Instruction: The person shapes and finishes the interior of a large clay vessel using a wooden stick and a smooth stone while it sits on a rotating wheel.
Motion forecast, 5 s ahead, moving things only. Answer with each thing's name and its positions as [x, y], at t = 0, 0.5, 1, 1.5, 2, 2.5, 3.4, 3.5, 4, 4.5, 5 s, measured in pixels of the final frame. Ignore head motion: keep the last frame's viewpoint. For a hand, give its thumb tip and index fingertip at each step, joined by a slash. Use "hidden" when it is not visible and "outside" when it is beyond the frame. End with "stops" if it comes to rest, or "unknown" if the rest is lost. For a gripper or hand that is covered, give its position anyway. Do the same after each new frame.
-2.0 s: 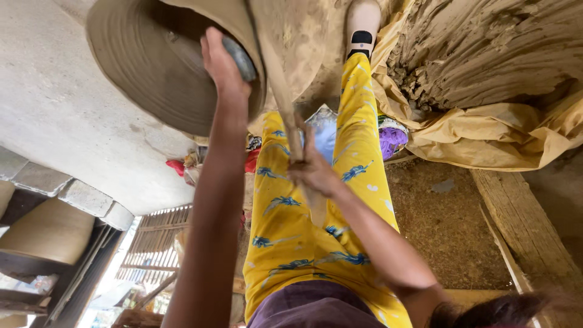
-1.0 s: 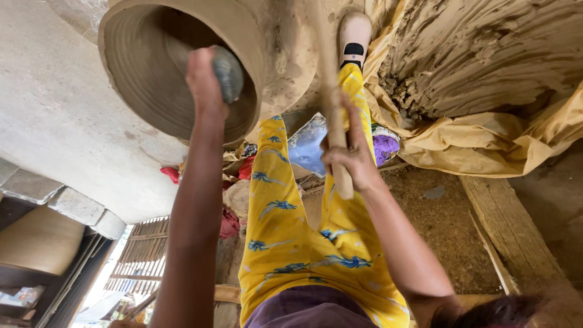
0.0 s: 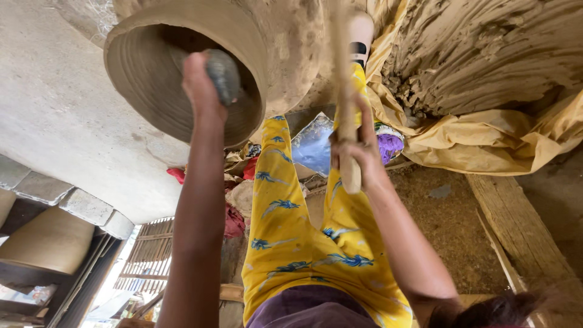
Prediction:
smooth grey stone: [222, 77] [218, 73] [237, 76] [234, 82] [220, 78] [206, 64] [236, 69] [233, 76] [219, 68] [223, 64] [239, 61]
wooden paddle stick: [345, 91] [375, 84] [311, 124] [288, 106] [344, 92] [359, 89] [282, 117] [306, 104] [355, 94] [328, 101] [285, 109]
large clay vessel: [186, 73] [193, 69] [193, 70] [185, 76] [183, 69] [183, 66] [177, 62] [177, 62] [181, 59] stops
left hand: [201, 55]/[211, 55] [201, 56]/[214, 56] [207, 55]/[219, 57] [210, 55]/[219, 57] [197, 57]/[211, 56] [191, 44]/[207, 44] [203, 43]/[215, 42] [210, 43]/[219, 45] [197, 45]/[211, 44] [199, 48]/[213, 48] [211, 39]/[223, 41]
right hand: [338, 151]/[354, 103] [336, 146]/[370, 100] [311, 167]/[336, 117] [310, 175]/[318, 123] [334, 156]/[351, 108] [312, 155]/[343, 108] [297, 169]/[312, 122] [318, 167]/[324, 116] [331, 152]/[362, 109] [304, 164]/[327, 114] [296, 164]/[305, 112]

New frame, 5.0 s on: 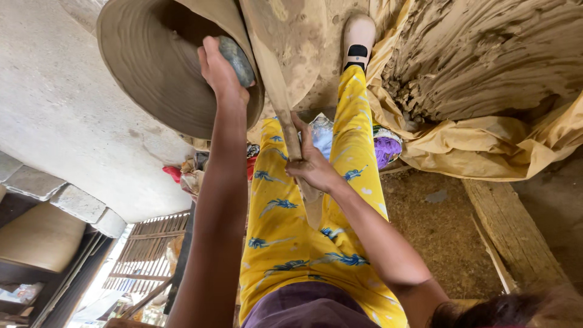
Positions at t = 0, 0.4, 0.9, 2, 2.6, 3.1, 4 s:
smooth grey stone: [236, 62] [243, 72] [230, 57] [228, 67] [228, 68] [221, 71] [207, 60]
wooden paddle stick: [282, 109] [317, 87] [339, 78] [316, 85] [297, 89] [289, 94] [341, 83]
large clay vessel: [180, 59] [189, 55] [190, 53] [190, 61] [192, 66] [184, 63] [183, 54]
left hand: [208, 40]/[220, 43] [221, 48]/[228, 53] [209, 36]/[216, 42] [202, 40]/[211, 44] [198, 44]/[212, 45] [197, 42]/[208, 43] [185, 32]/[203, 34]
right hand: [294, 164]/[302, 113] [321, 159]/[336, 109] [320, 152]/[339, 97] [315, 146]/[325, 92] [297, 142]/[323, 83] [306, 147]/[315, 86] [309, 135]/[337, 77]

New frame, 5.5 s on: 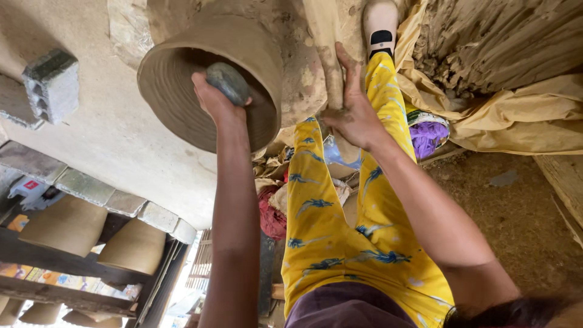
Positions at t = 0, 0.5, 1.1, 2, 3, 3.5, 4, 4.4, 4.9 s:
smooth grey stone: [229, 84] [249, 84] [245, 74] [242, 74] [169, 180] [155, 215] [144, 123] [229, 66] hidden
wooden paddle stick: [332, 77] [328, 76] [294, 99] [307, 81] outside outside [380, 43] [383, 73] [324, 97]
large clay vessel: [210, 87] [214, 79] [207, 77] [218, 75] [204, 120] [204, 120] [204, 120] [187, 83] [177, 87]
round pottery wheel: [244, 41] [244, 41] [244, 41] [244, 41] [244, 41] [244, 41] [244, 41] [244, 41] [240, 58]
left hand: [202, 70]/[210, 69] [223, 67]/[229, 68] [216, 59]/[223, 61] [214, 54]/[222, 54] [148, 195]/[142, 172] [142, 244]/[126, 217] [106, 108]/[113, 78] [208, 37]/[202, 37] [221, 38]/[233, 35]
right hand: [322, 128]/[326, 61] [334, 143]/[343, 83] [312, 145]/[321, 84] [319, 139]/[321, 75] [357, 41]/outside [336, 61]/[368, 0] [341, 135]/[376, 86] [343, 129]/[373, 82] [323, 136]/[342, 91]

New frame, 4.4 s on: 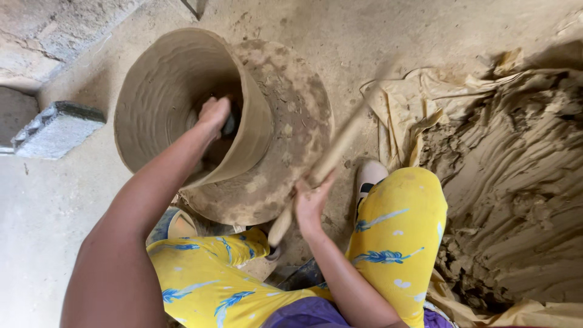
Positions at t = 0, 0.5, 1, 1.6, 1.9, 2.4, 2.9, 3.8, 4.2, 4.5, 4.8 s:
wooden paddle stick: [334, 153] [288, 164] [333, 152] [262, 170] [299, 163] [267, 164] [265, 169] [277, 173] [283, 167] [264, 168] [270, 171]
large clay vessel: [193, 108] [185, 108] [181, 108] [174, 106] [185, 111] [177, 115] stops
round pottery wheel: [244, 132] [240, 129] [238, 127] [233, 127] [236, 129] [235, 132] stops
left hand: [227, 94]/[222, 99] [235, 102]/[243, 109] [228, 100]/[243, 107] [231, 101]/[244, 110] [225, 96]/[239, 104] [228, 99]/[243, 105] [236, 103]/[250, 110] [235, 104]/[251, 111] [232, 102]/[249, 108] [230, 99]/[248, 102] [228, 100]/[244, 105]
right hand: [293, 187]/[326, 160] [275, 199]/[303, 165] [277, 196]/[296, 169] [262, 209]/[279, 170] [272, 194]/[294, 161] [272, 207]/[294, 172] [262, 217]/[274, 174] [271, 207]/[285, 175] [271, 197]/[291, 166] [266, 201]/[282, 168] [268, 201]/[289, 170]

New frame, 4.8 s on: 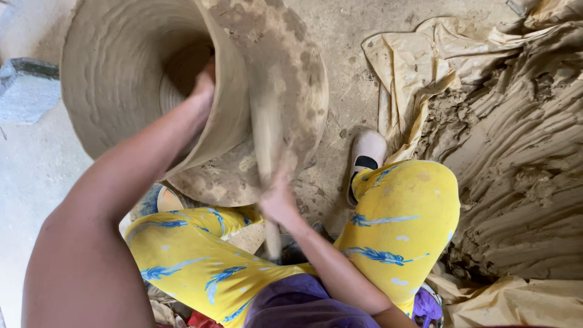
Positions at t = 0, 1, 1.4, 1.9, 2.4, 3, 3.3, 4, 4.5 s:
wooden paddle stick: [268, 150] [304, 137] [317, 131] [252, 141] [264, 139] [259, 145] [308, 129] [314, 126] [256, 135]
large clay vessel: [157, 82] [156, 75] [158, 81] [151, 77] [148, 76] [148, 70] [149, 71] [159, 79] [154, 68]
round pottery wheel: [223, 98] [225, 88] [228, 90] [226, 88] [224, 86] [225, 90] [225, 90] [227, 99] [225, 96]
left hand: [216, 59]/[237, 65] [209, 61]/[233, 69] [206, 64]/[231, 70] [210, 60]/[235, 68] [210, 64]/[233, 73] [210, 66]/[230, 75] [213, 59]/[225, 63] [197, 50]/[209, 61] [201, 47]/[200, 54]
right hand: [265, 183]/[290, 149] [274, 169]/[300, 142] [286, 162]/[298, 146] [254, 186]/[282, 149] [258, 184]/[282, 143] [260, 179]/[286, 147] [266, 167]/[294, 135] [272, 175]/[290, 144] [258, 184]/[280, 143]

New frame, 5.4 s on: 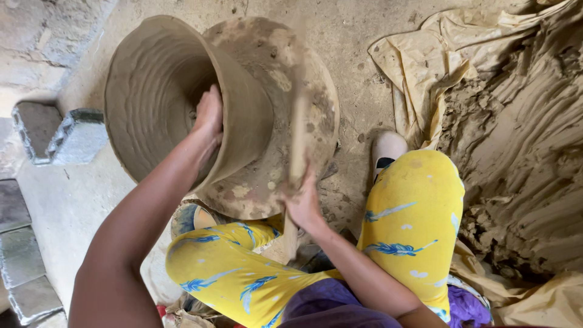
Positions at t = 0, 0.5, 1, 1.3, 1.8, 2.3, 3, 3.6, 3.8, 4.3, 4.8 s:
smooth grey stone: hidden hidden hidden hidden [219, 114] hidden hidden [234, 105] [243, 109] [237, 100] [241, 112]
wooden paddle stick: [297, 150] [290, 150] [280, 156] [274, 153] [305, 144] [271, 151] [285, 141] [328, 143] [299, 149] [312, 154] [307, 154]
large clay vessel: [186, 105] [189, 111] [185, 110] [184, 114] [190, 117] [185, 118] [187, 116] [195, 121] [190, 111] [194, 116] [194, 108]
round pottery wheel: [244, 117] [246, 122] [243, 121] [242, 120] [245, 121] [243, 123] [253, 125] [257, 129] [255, 125] [258, 130] [259, 128]
left hand: [212, 83]/[227, 91] [214, 83]/[232, 92] [217, 84]/[237, 94] [219, 86]/[237, 95] [209, 90]/[231, 96] [213, 89]/[231, 95] [227, 74]/[219, 81] [220, 81]/[233, 90] [231, 77]/[241, 87] [224, 78]/[238, 88] [228, 73]/[241, 82]
right hand: [287, 179]/[309, 146] [287, 174]/[297, 151] [281, 198]/[294, 155] [280, 197]/[294, 153] [284, 188]/[304, 147] [285, 197]/[297, 154] [297, 189]/[308, 145] [303, 193]/[327, 157] [297, 200]/[314, 158] [298, 195]/[316, 157] [295, 200]/[315, 158]

